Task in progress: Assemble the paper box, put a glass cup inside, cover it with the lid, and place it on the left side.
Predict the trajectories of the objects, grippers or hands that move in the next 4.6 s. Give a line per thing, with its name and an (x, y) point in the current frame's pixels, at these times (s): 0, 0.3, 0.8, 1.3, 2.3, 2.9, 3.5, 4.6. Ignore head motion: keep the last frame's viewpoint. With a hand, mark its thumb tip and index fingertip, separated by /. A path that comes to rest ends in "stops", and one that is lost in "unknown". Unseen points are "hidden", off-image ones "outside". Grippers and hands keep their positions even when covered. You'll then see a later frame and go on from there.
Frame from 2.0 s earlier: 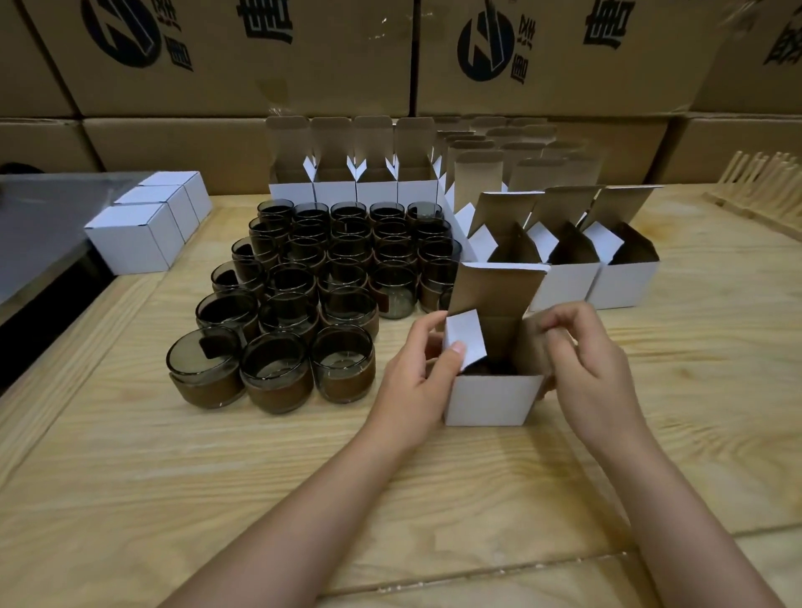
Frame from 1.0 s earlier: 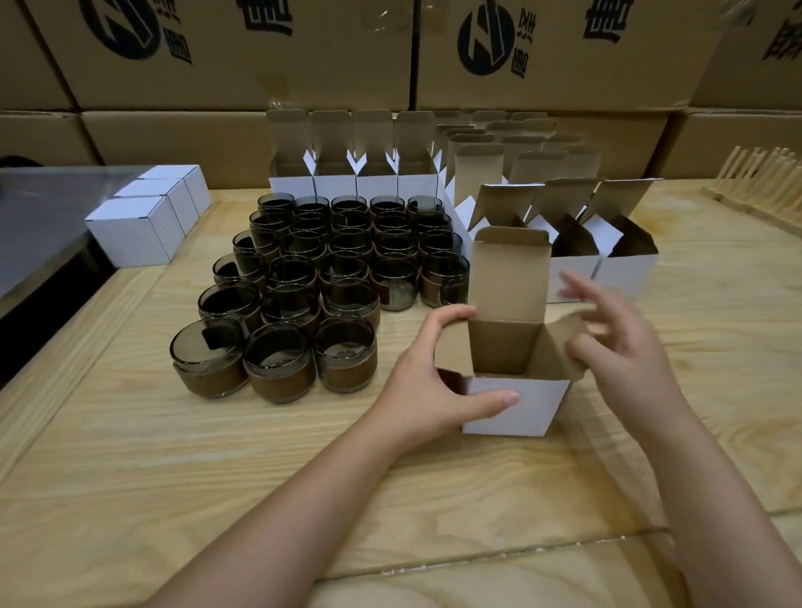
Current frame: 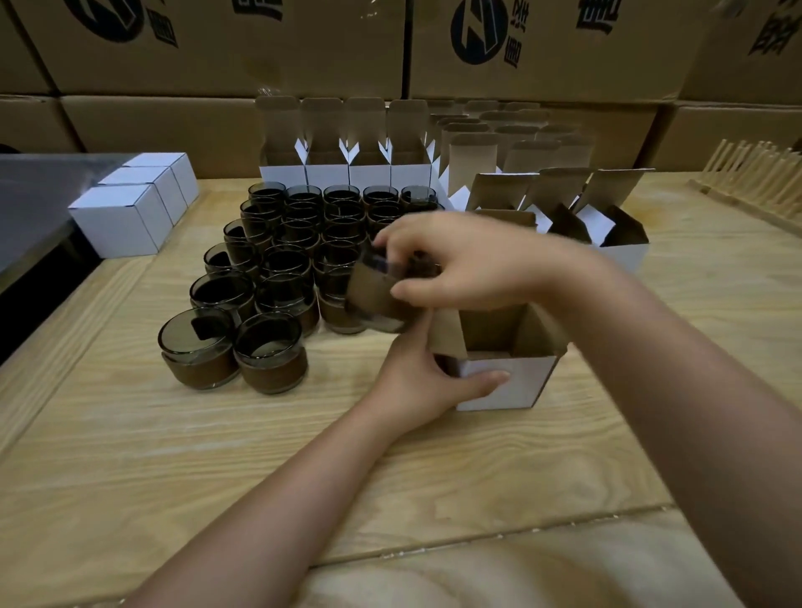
white paper box: (499, 361) (498, 358) (496, 357) (491, 353) (492, 348) (490, 345) (489, 344) (465, 351)
smoked glass cup with brown sleeve: (385, 288) (479, 281) (490, 318) (486, 327) hidden hidden hidden hidden
left hand: (507, 376)/(467, 307) (506, 370)/(465, 292) (497, 369)/(461, 284) (493, 363)/(454, 277) (494, 364)/(459, 300) (494, 361)/(466, 296) (466, 329)/(475, 320) (517, 418)/(488, 369)
right hand: (387, 288)/(397, 289) (474, 284)/(469, 254) (459, 338)/(478, 292) (463, 283)/(480, 273) (506, 307)/(512, 293) (499, 341)/(508, 319) (511, 332)/(506, 332) (544, 301)/(502, 298)

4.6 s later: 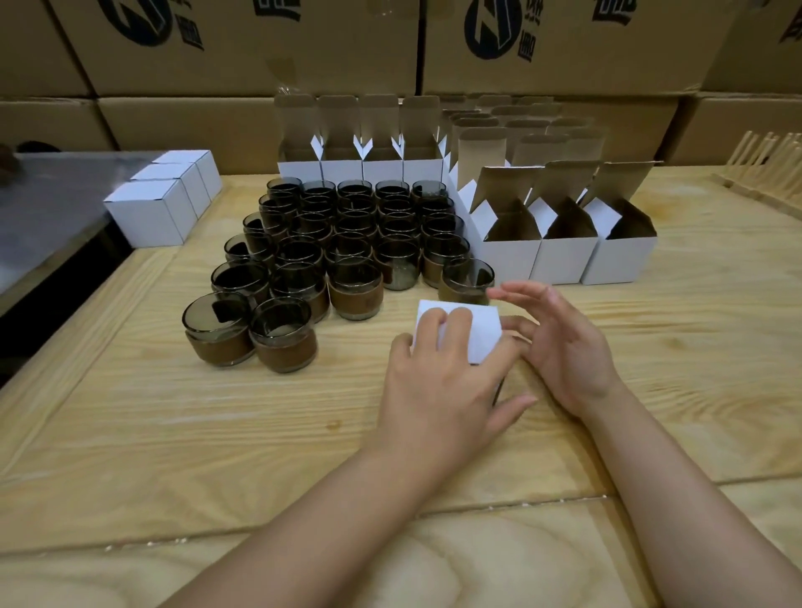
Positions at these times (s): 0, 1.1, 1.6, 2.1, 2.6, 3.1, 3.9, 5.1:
white paper box: (464, 336) (123, 258) (143, 228) (128, 234) stops
white paper box: (504, 242) (504, 242) (504, 242) (504, 242) (504, 242) (500, 242) (459, 344) (468, 353)
smoked glass cup with brown sleeve: (466, 282) (466, 282) (466, 282) (466, 282) (462, 283) (412, 283) stops
left hand: (511, 400)/(486, 354) (139, 269)/(109, 251) (159, 258)/(130, 219) (324, 218)/(329, 186) (418, 324)/(420, 284) (434, 323)/(420, 265) (460, 341)/(459, 275) (328, 327)/(298, 310)
right hand: (542, 290)/(503, 287) (512, 314)/(482, 316) (506, 316)/(479, 315) (493, 320)/(478, 320) (493, 296)/(497, 265) (507, 255)/(507, 222) (469, 318)/(456, 319) (518, 322)/(485, 258)

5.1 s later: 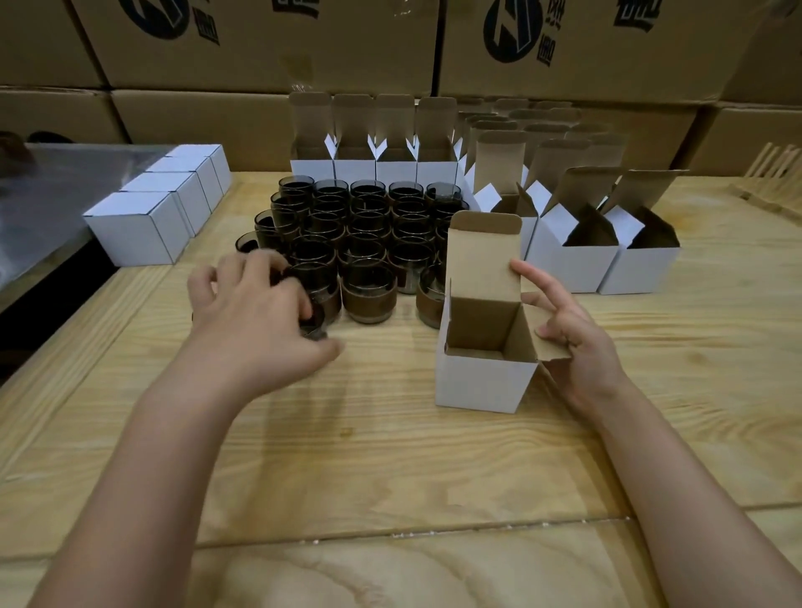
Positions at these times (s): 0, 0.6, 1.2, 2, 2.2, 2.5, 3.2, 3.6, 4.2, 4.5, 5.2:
white paper box: (484, 361) (485, 360) (482, 369) (478, 367) (476, 365) (477, 358) (476, 356) (476, 353) (490, 359) (444, 344) (155, 368)
smoked glass cup with brown sleeve: (303, 326) (358, 340) (523, 282) (497, 324) (488, 338) (488, 338) hidden hidden hidden hidden hidden
left hand: (342, 331)/(311, 312) (392, 359)/(358, 357) (573, 296)/(532, 240) (535, 335)/(494, 283) (517, 263)/(504, 243) (447, 298)/(432, 245) (446, 299)/(458, 284) (442, 297)/(455, 290) (480, 322)/(484, 306) (490, 385)/(462, 358) (160, 370)/(135, 343)
right hand: (539, 332)/(506, 264) (539, 330)/(508, 266) (531, 319)/(504, 271) (530, 327)/(500, 266) (530, 324)/(502, 264) (528, 326)/(501, 265) (471, 317)/(486, 261) (482, 327)/(474, 315) (507, 337)/(474, 331) (562, 293)/(538, 280) (503, 321)/(484, 314)

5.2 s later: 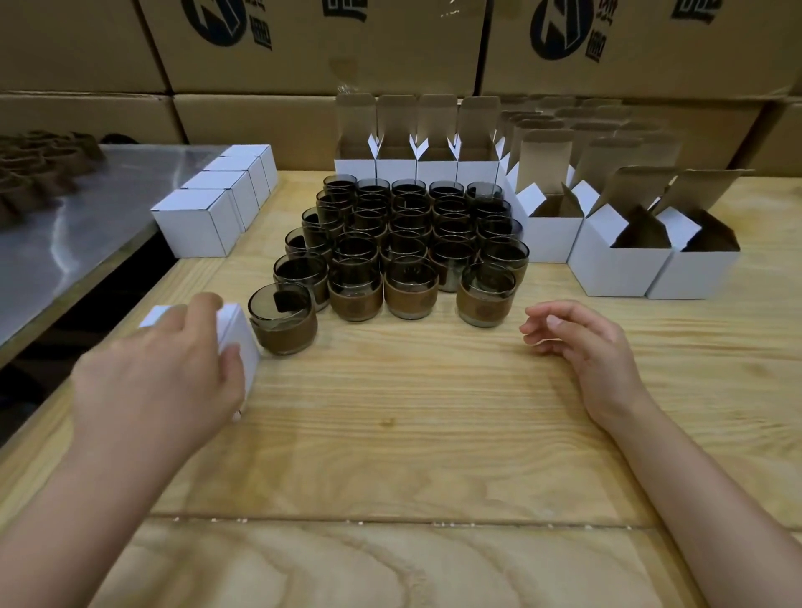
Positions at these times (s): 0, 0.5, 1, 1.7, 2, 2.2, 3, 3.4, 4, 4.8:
white paper box: (215, 351) (190, 254) (190, 241) (176, 244) stops
white paper box: (619, 251) (619, 251) (619, 251) (619, 251) (619, 251) (617, 251) (519, 331) (486, 348) (500, 349) (497, 346)
left hand: (221, 353)/(199, 327) (192, 260)/(185, 231) (189, 248)/(187, 229) (474, 336)/(485, 331) (469, 335)/(479, 335) (469, 334)/(480, 336) (506, 327)/(483, 287) (481, 307)/(448, 242) (433, 314)/(459, 285) (498, 344)/(464, 274)
right hand: (546, 322)/(527, 314) (540, 324)/(520, 319) (539, 325)/(516, 321) (532, 325)/(516, 323) (592, 282)/(595, 254) (611, 264)/(640, 223) (503, 353)/(502, 352) (514, 288)/(505, 280) (562, 319)/(524, 257) (508, 226)/(491, 201)

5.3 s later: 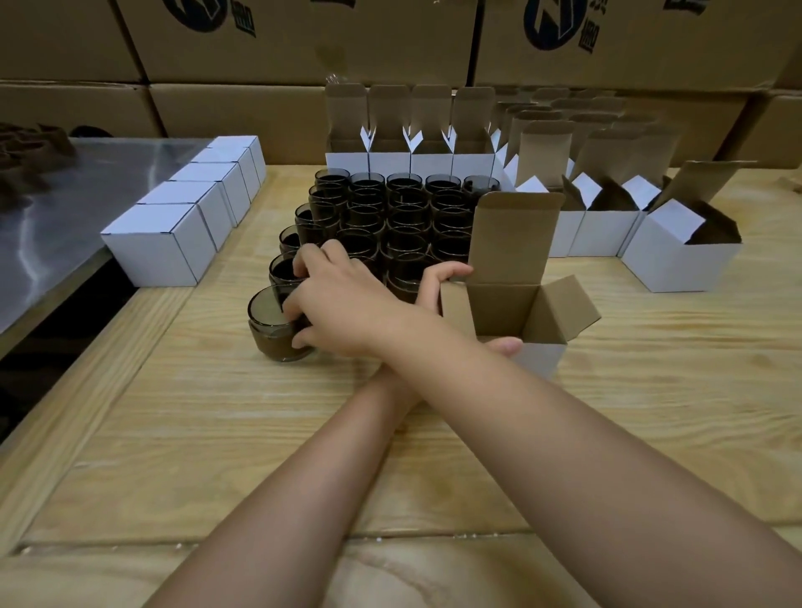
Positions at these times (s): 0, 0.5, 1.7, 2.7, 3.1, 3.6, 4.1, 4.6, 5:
white paper box: (513, 345) (514, 343) (513, 343) (516, 335) (512, 333) (509, 328) (506, 327) (508, 328) (515, 337)
smoked glass cup with brown sleeve: (279, 325) (458, 247) (507, 315) hidden hidden hidden hidden hidden hidden
right hand: (286, 332)/(283, 309) (445, 244)/(463, 254) (538, 247)/(514, 269) (570, 258)/(530, 256) (539, 308)/(524, 283) (519, 315)/(522, 292) (519, 315)/(526, 298) (524, 313)/(524, 321) (549, 300)/(514, 298)

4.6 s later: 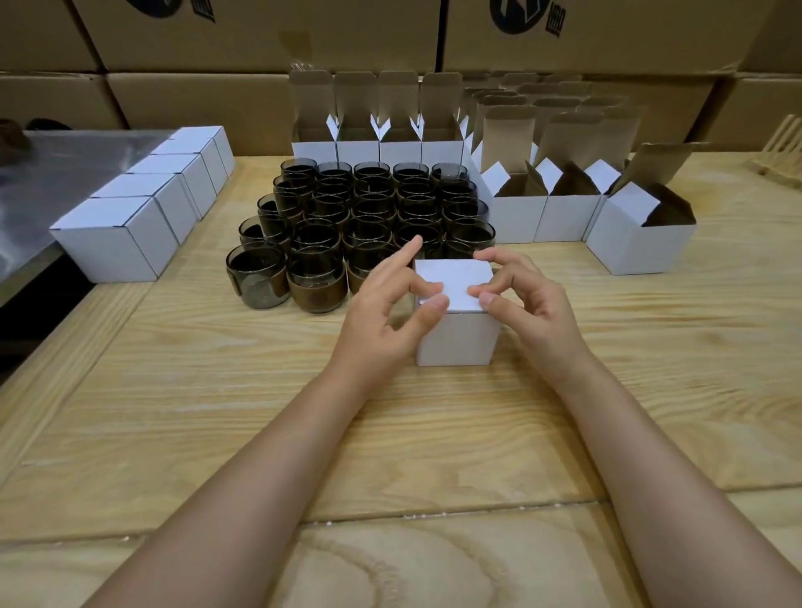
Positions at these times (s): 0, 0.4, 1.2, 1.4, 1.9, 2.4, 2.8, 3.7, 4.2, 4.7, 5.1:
white paper box: (456, 312) (460, 321) (92, 317) (76, 294) (88, 275) (74, 277) stops
white paper box: (640, 228) (640, 228) (640, 228) (640, 228) (640, 228) (640, 228) (640, 228) (609, 253) (470, 312) (452, 330) (455, 326)
left hand: (444, 295)/(443, 299) (464, 316)/(464, 303) (79, 322)/(56, 317) (72, 298)/(49, 284) (90, 277)/(71, 261) (262, 247)/(261, 238) (434, 303)/(436, 306) (431, 304)/(434, 312) (455, 295)/(439, 257) (435, 283)/(428, 245) (423, 279)/(428, 251)
right hand: (477, 298)/(476, 305) (501, 283)/(469, 283) (489, 283)/(473, 293) (490, 285)/(473, 295) (480, 287)/(470, 299) (482, 289)/(471, 299) (490, 286)/(475, 289) (602, 249)/(609, 259) (443, 326)/(463, 320) (476, 287)/(477, 285) (504, 287)/(483, 248)

